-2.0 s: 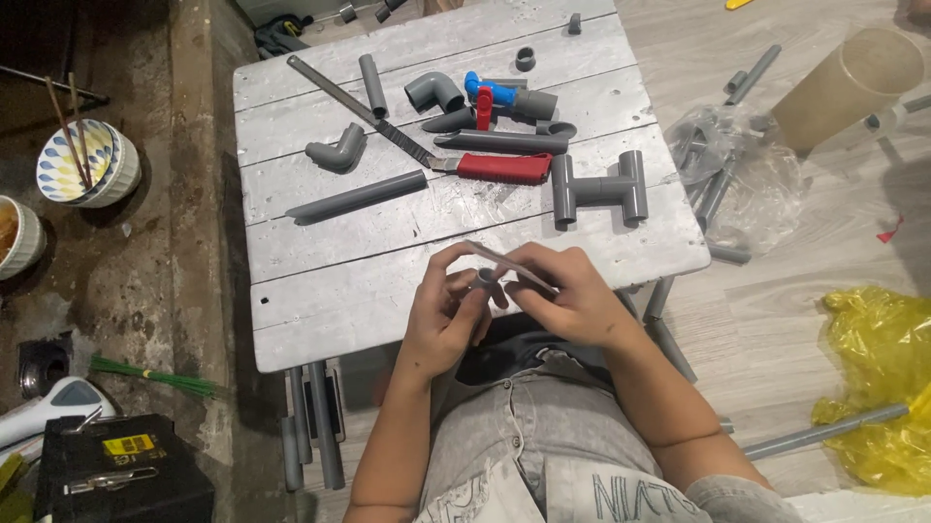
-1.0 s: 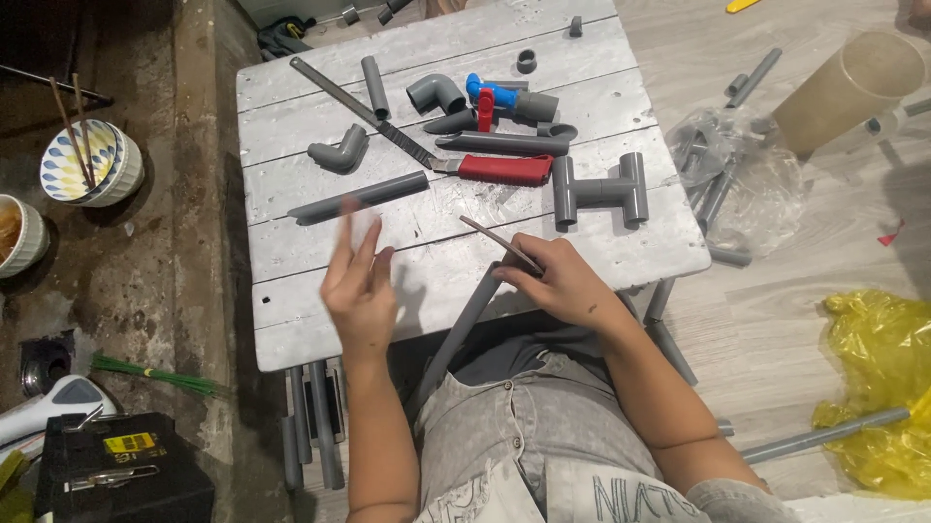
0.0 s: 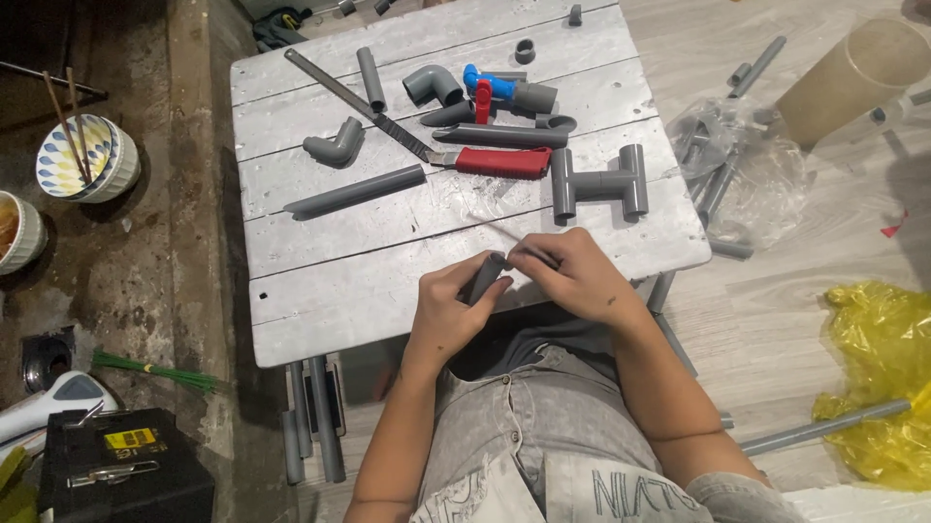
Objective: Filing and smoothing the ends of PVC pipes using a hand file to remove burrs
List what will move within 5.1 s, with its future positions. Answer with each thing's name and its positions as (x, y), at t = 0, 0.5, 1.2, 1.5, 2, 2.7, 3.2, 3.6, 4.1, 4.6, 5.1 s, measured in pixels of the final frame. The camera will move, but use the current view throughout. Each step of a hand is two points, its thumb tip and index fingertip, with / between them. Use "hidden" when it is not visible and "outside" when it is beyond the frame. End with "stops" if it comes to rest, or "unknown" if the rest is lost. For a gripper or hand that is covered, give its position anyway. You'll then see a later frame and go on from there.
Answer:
long gray PVC pipe: (479, 288) (489, 291) (497, 293) (492, 291) (477, 288) (445, 289) (468, 292) (463, 298) (454, 300) (455, 295) (452, 310)
flat dark hand file: (531, 251) (528, 244) (581, 198) (585, 215) (557, 220) (491, 267) (494, 259) (484, 276) (496, 287) (521, 258) (482, 299)
left hand: (509, 280)/(502, 260) (512, 274)/(515, 251) (518, 276)/(513, 244) (518, 281)/(509, 245) (504, 280)/(492, 249) (480, 276)/(488, 286) (491, 286)/(500, 279) (479, 289)/(489, 280) (479, 293)/(488, 267) (477, 295)/(484, 289) (479, 305)/(486, 281)
right hand: (513, 256)/(529, 277) (525, 255)/(525, 271) (569, 223)/(543, 247) (541, 244)/(537, 254) (527, 225)/(513, 207) (508, 278)/(477, 263) (519, 274)/(488, 259) (515, 282)/(483, 266) (523, 300)/(490, 291) (556, 280)/(519, 262) (528, 311)/(494, 307)

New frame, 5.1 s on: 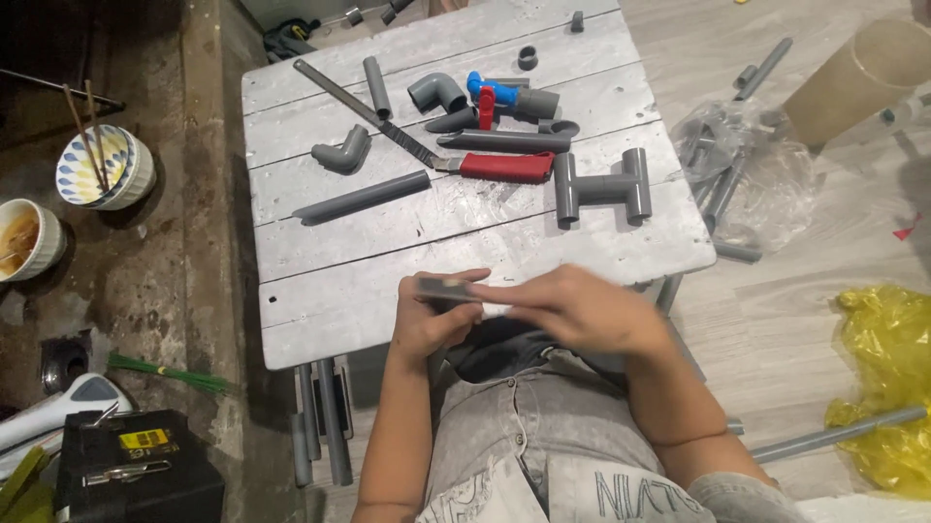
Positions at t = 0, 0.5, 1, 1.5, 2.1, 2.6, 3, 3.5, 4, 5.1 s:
long gray PVC pipe: (451, 308) (402, 344) (237, 312) (284, 308) (329, 342) (355, 391) (407, 350) (434, 343) (434, 331) (442, 319)
flat dark hand file: (477, 295) (518, 239) (495, 284) (500, 282) (500, 282) (500, 282) (486, 280) (483, 274) (480, 311) (478, 300)
left hand: (478, 303)/(484, 279) (392, 272)/(403, 233) outside (37, 340)/(67, 327) (226, 307)/(217, 300) (278, 388)/(300, 327) (420, 358)/(445, 328) (446, 346)/(469, 333) (437, 334)/(456, 335) (452, 331)/(465, 334)
right hand: (525, 307)/(492, 304) (546, 264)/(515, 242) (498, 345)/(444, 298) (491, 303)/(475, 273) (437, 373)/(427, 347) (416, 393)/(386, 377) (474, 285)/(461, 244) (493, 287)/(461, 258) (497, 335)/(466, 313) (498, 320)/(457, 300)

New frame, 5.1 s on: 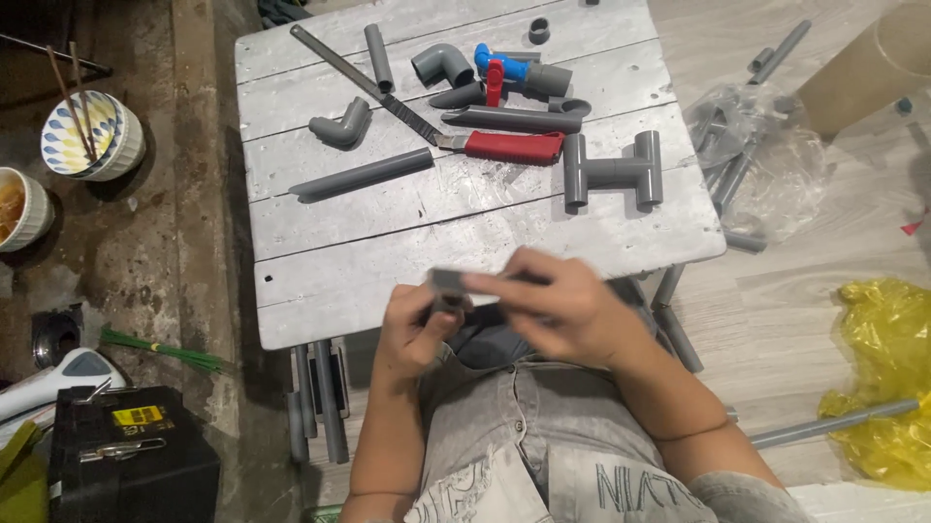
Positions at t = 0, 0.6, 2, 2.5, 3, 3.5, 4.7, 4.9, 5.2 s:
long gray PVC pipe: (447, 304) (441, 310) hidden (461, 308) (455, 303) (457, 324) (450, 289) (462, 279) (480, 282)
flat dark hand file: (487, 286) (481, 273) (473, 304) (470, 284) (495, 276) (463, 296) (552, 256) (506, 297) (507, 296)
left hand: (457, 316)/(470, 320) (444, 317)/(467, 325) (447, 313)/(466, 338) (452, 313)/(458, 347) (450, 302)/(456, 337) (452, 300)/(454, 334) (444, 289)/(459, 315) (456, 296)/(470, 321) (478, 293)/(477, 321)
right hand: (506, 306)/(464, 285) (492, 289)/(455, 272) (480, 313)/(442, 293) (496, 297)/(448, 271) (527, 296)/(471, 262) (499, 309)/(447, 276) (547, 281)/(515, 223) (503, 305)/(472, 276) (514, 300)/(490, 287)

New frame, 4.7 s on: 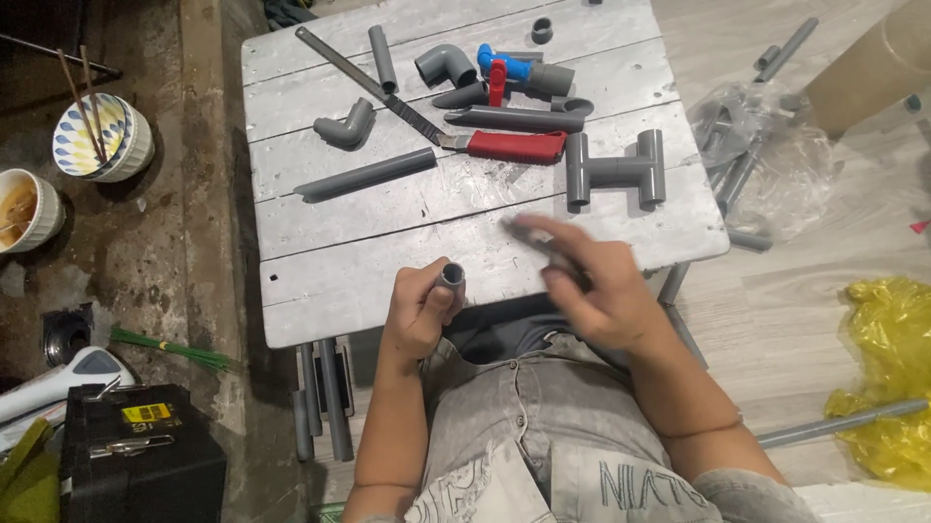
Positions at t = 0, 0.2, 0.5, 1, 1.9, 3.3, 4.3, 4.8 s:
long gray PVC pipe: (449, 286) (461, 276) (479, 279) (485, 280) (414, 263) (431, 288) (444, 263) (436, 282)
flat dark hand file: (550, 253) (503, 294) (504, 294) (513, 296) (537, 247) (437, 267) (525, 239) (509, 277)
left hand: (443, 287)/(459, 313) (455, 293)/(469, 319) (476, 290)/(477, 318) (482, 294)/(482, 320) (418, 268)/(437, 298) (445, 283)/(452, 321) (450, 259)/(476, 270) (469, 259)/(473, 250)
right hand: (545, 279)/(514, 220) (502, 302)/(472, 274) (514, 297)/(489, 285) (520, 291)/(492, 280) (558, 272)/(511, 233) (479, 286)/(421, 249) (552, 270)/(503, 226) (543, 302)/(495, 261)

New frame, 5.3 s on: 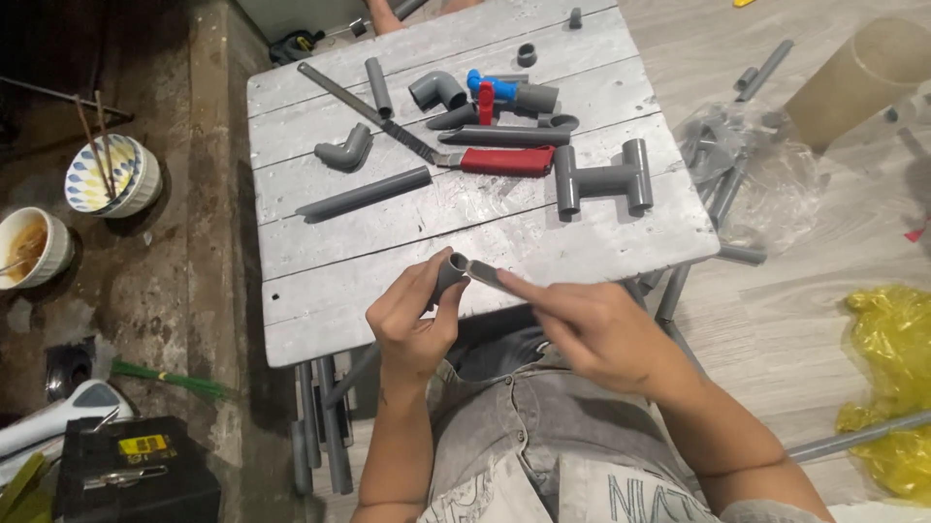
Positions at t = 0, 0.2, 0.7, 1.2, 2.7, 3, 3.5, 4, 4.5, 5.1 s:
long gray PVC pipe: (433, 295) (445, 302) (428, 303) (445, 321) (278, 380) (290, 391) (288, 400) (282, 414) (301, 410) (416, 401)
flat dark hand file: (516, 288) (505, 252) (529, 256) (476, 284) (710, 209) (708, 209) (705, 196) (698, 176) stops
left hand: (467, 273)/(454, 248) (484, 280)/(469, 256) (467, 278)/(456, 259) (483, 303)/(480, 297) (283, 315)/(276, 360) (230, 289)/(253, 298) (265, 298)/(264, 275) (283, 316)/(275, 291) (261, 339)/(248, 288) (405, 361)/(435, 373)
right hand: (543, 306)/(498, 267) (531, 278)/(484, 243) (546, 287)/(506, 244) (511, 306)/(468, 272) (687, 214)/(701, 230) (685, 217)/(698, 230) (681, 203)/(693, 209) (678, 189)/(699, 200) (681, 191)/(712, 195) (686, 192)/(707, 193)

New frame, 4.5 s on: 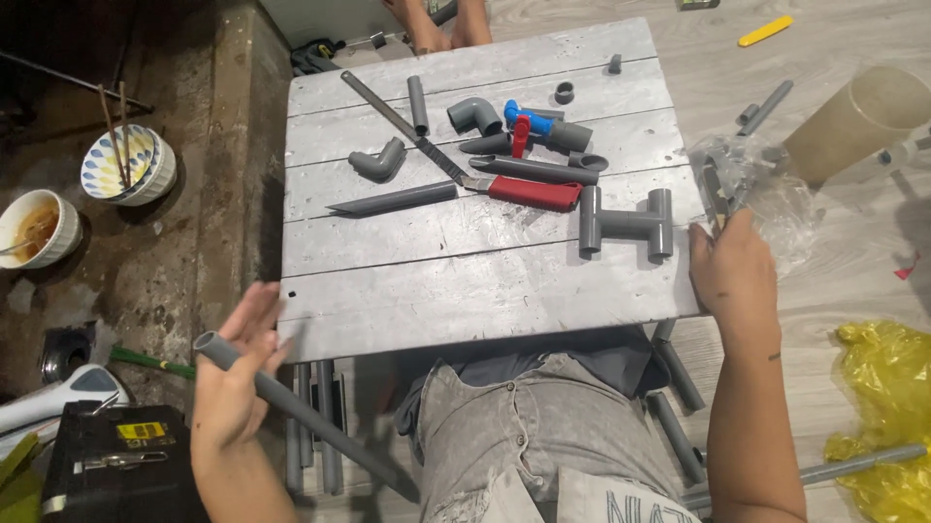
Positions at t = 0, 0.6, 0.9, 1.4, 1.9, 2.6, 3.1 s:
long gray PVC pipe: (313, 421) (431, 423) (399, 439) stops
flat dark hand file: (719, 218) (720, 219) (719, 225) (711, 213) (720, 208) (734, 235) (738, 234)
small white wooden table: (484, 190) (481, 190) (487, 191) (485, 192) (483, 184) (489, 230) (490, 219)
left hand: (270, 343)/(261, 289) (412, 376)/(440, 391) (370, 395)/(374, 392) (384, 405)/(390, 402) (394, 396)/(399, 393) (390, 411)/(391, 413) (416, 428)/(410, 434)
right hand: (697, 231)/(728, 237) (702, 232)/(723, 235) (701, 233)/(718, 239) (703, 231)/(716, 238) (706, 224)/(718, 235) (720, 254)/(740, 269) (724, 253)/(745, 269)

